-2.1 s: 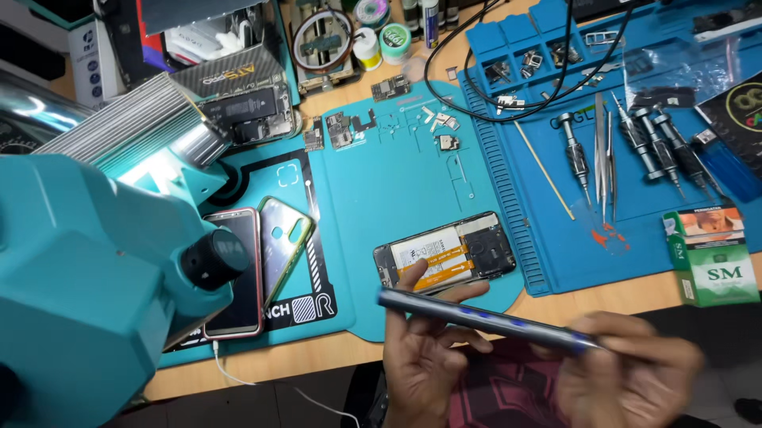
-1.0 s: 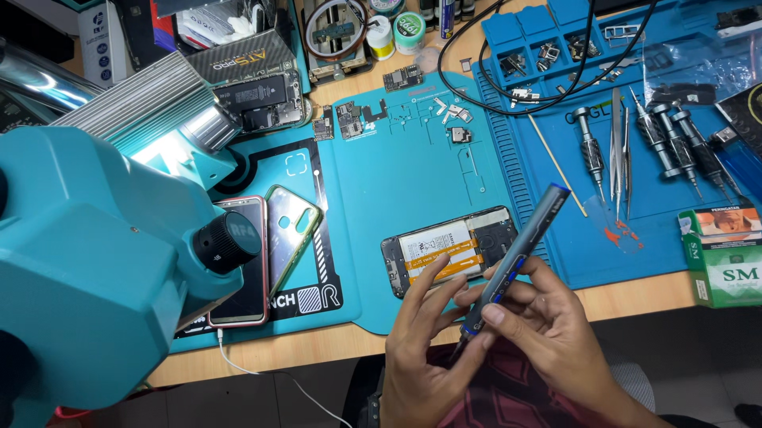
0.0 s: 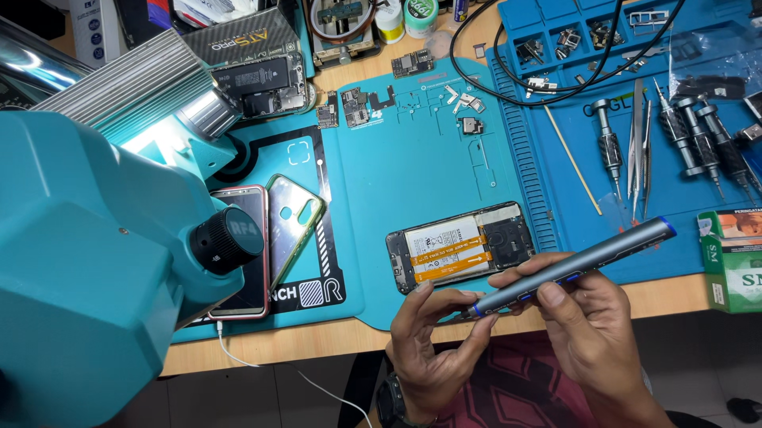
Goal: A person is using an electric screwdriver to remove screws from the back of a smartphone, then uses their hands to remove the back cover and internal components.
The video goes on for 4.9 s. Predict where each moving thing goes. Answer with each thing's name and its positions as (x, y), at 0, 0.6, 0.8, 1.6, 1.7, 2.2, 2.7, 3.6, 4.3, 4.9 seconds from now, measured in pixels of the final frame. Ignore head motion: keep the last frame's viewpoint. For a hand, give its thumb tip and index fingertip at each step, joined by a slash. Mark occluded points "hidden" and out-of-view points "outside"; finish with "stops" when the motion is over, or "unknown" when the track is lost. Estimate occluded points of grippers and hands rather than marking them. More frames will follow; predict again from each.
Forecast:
grey and blue electric screwdriver: (571, 266) (631, 278) (663, 269) (625, 275) (622, 275) (561, 265) (576, 271) (582, 267) (678, 265) (620, 265)
left hand: (493, 325)/(427, 291) (503, 324)/(464, 309) (478, 308)/(432, 274) (461, 292)/(411, 256) (460, 292)/(410, 255) (459, 292)/(410, 255) (446, 293)/(421, 267) (482, 291)/(453, 230) (524, 291)/(512, 258) (504, 279)/(500, 263)
right hand: (543, 293)/(522, 278) (543, 312)/(543, 288) (586, 277)/(603, 264) (544, 284)/(556, 262) (541, 282)/(549, 259) (512, 282)/(526, 272) (521, 283)/(527, 275) (528, 284)/(526, 271) (576, 272)/(589, 263) (549, 277)/(557, 267)

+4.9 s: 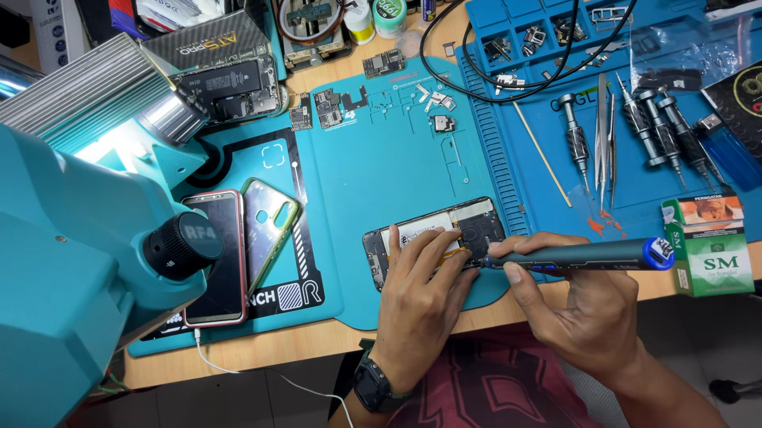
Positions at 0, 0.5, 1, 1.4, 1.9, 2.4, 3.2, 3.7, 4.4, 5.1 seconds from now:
grey and blue electric screwdriver: (580, 257) (579, 263) (672, 293) (703, 260) (711, 256) (647, 278) (639, 277) (631, 271) (613, 271) (621, 265)
left hand: (474, 276)/(470, 260) (476, 277)/(470, 261) (498, 256)/(503, 262) (539, 237)/(530, 240) (518, 238)/(515, 235) (418, 301)/(391, 281) (420, 291)/(390, 270) stops
right hand: (514, 272)/(521, 261) (513, 272)/(511, 262) (592, 278)/(616, 266) (634, 249)/(664, 242) (657, 251)/(688, 246) (558, 275)/(577, 265) (554, 272)/(573, 265) (554, 267)/(571, 260) (537, 271)/(551, 252) (541, 267)/(551, 258)

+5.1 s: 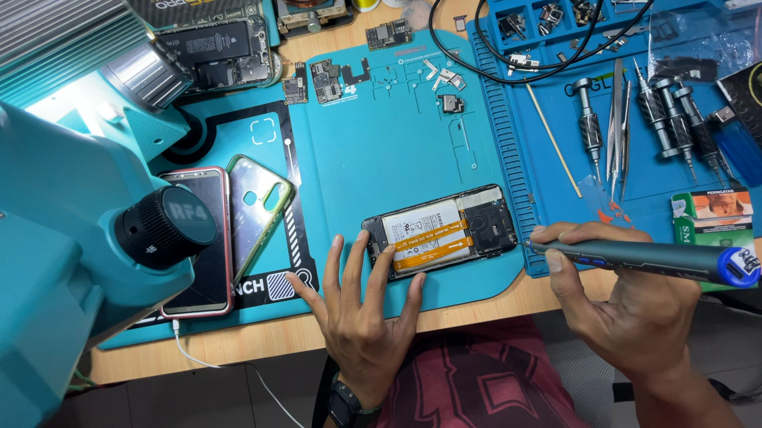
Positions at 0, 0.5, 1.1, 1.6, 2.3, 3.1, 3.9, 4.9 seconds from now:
grey and blue electric screwdriver: (643, 258) (653, 257) (711, 250) (730, 246) (645, 216) (612, 206) (623, 199) (636, 206)
left hand: (422, 280)/(392, 257) (477, 279)/(456, 250) (526, 243)/(523, 264) (522, 229)/(542, 215) (459, 275)/(419, 230) (460, 277)/(425, 236) (461, 276)/(429, 236) (508, 253)/(483, 215)
right hand: (555, 258)/(567, 250) (556, 259)/(570, 245) (638, 241)/(664, 233) (653, 236)/(680, 233) (555, 221)/(572, 206) (536, 212)/(541, 205) (543, 211)/(550, 204) (562, 212)/(568, 203)

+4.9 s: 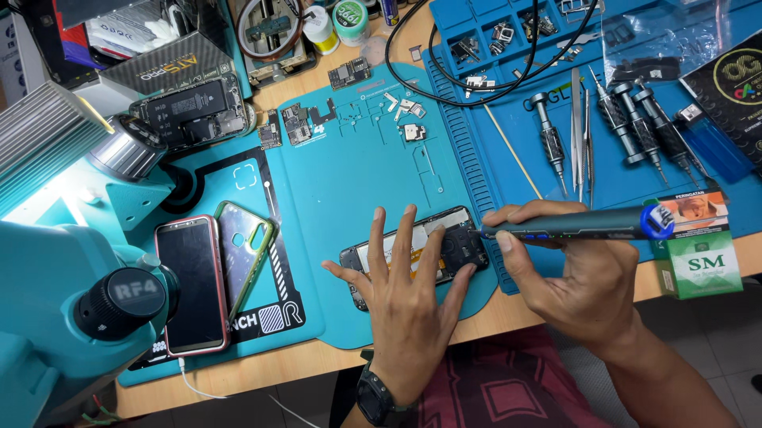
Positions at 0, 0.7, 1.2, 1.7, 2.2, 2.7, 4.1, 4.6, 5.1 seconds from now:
grey and blue electric screwdriver: (577, 226) (659, 246) (654, 234) (573, 199) (574, 200) (562, 199) (492, 198) (479, 196) (501, 204)
left hand: (475, 273)/(447, 239) (507, 246)/(507, 250) (485, 264)/(473, 246) (473, 284)/(438, 237) (472, 282)/(436, 239) (472, 282)/(436, 239) (440, 225)/(431, 209) (426, 220)/(421, 222) (433, 224)/(433, 222)
right hand: (509, 236)/(515, 226) (577, 250)/(601, 238) (564, 226)/(584, 214) (496, 211)/(501, 201) (496, 209)/(503, 197) (492, 209)/(495, 200) (486, 221)/(497, 202) (483, 224)/(491, 205) (494, 230)/(502, 203)

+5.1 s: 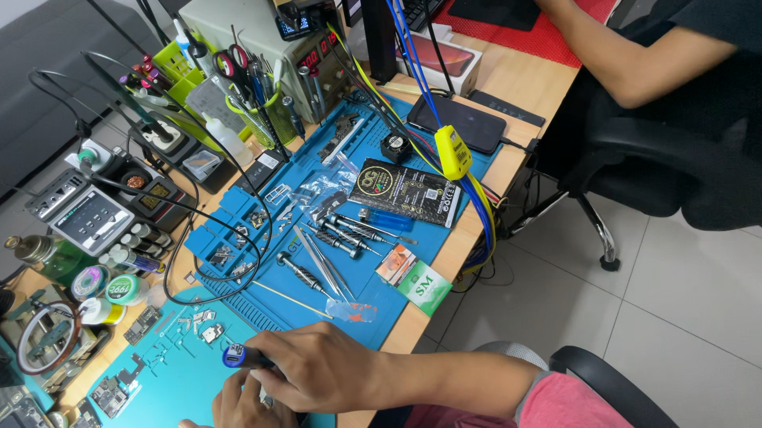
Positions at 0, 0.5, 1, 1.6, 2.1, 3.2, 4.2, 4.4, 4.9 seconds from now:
grey and blue electric screwdriver: (250, 358) (296, 360) (309, 359) (328, 349) (330, 327) (330, 324) (298, 349) (276, 367) (253, 368)
left hand: (278, 383)/(277, 381) (271, 372)/(271, 375) (281, 369)/(281, 379) (276, 389)/(277, 396) (264, 371)/(275, 368) (273, 356)/(267, 366) (254, 421)/(241, 411) outside/(242, 416) outside/(240, 420)
right hand: (260, 376)/(247, 358) (277, 368)/(273, 353) (291, 367)/(286, 350) (298, 373)/(292, 365) (299, 351)/(299, 331) (300, 349)/(300, 330) (267, 383)/(265, 364) (247, 400)/(244, 386) (232, 404)/(226, 392)

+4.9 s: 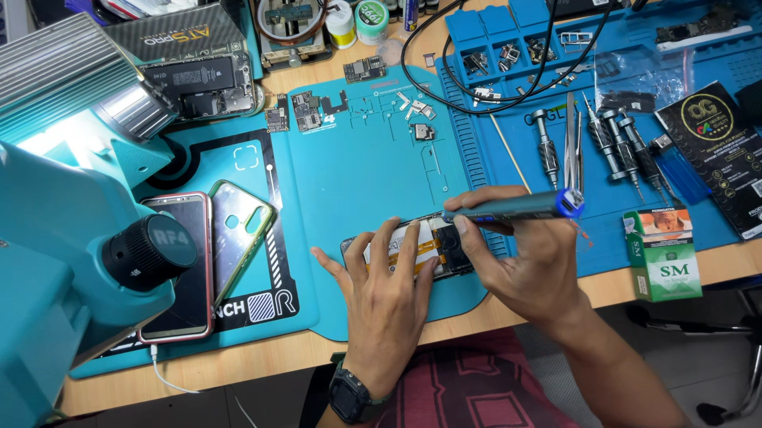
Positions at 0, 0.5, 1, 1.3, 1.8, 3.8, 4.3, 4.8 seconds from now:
grey and blue electric screwdriver: (514, 209) (488, 181) (487, 184) (492, 182) (496, 186) (530, 277) (448, 287) (428, 273)
left hand: (433, 269)/(419, 232) (429, 268)/(421, 238) (430, 269)/(420, 236) (429, 269)/(421, 235) (429, 267)/(421, 235) (362, 409)/(388, 421) (423, 317)/(381, 236) (403, 292)/(351, 218)
right hand: (464, 222)/(465, 207) (445, 217)/(447, 200) (444, 217)/(447, 206) (446, 217)/(448, 206) (448, 220)/(448, 204) (516, 237)/(496, 209) (483, 274)/(434, 242) (477, 283)/(441, 248)

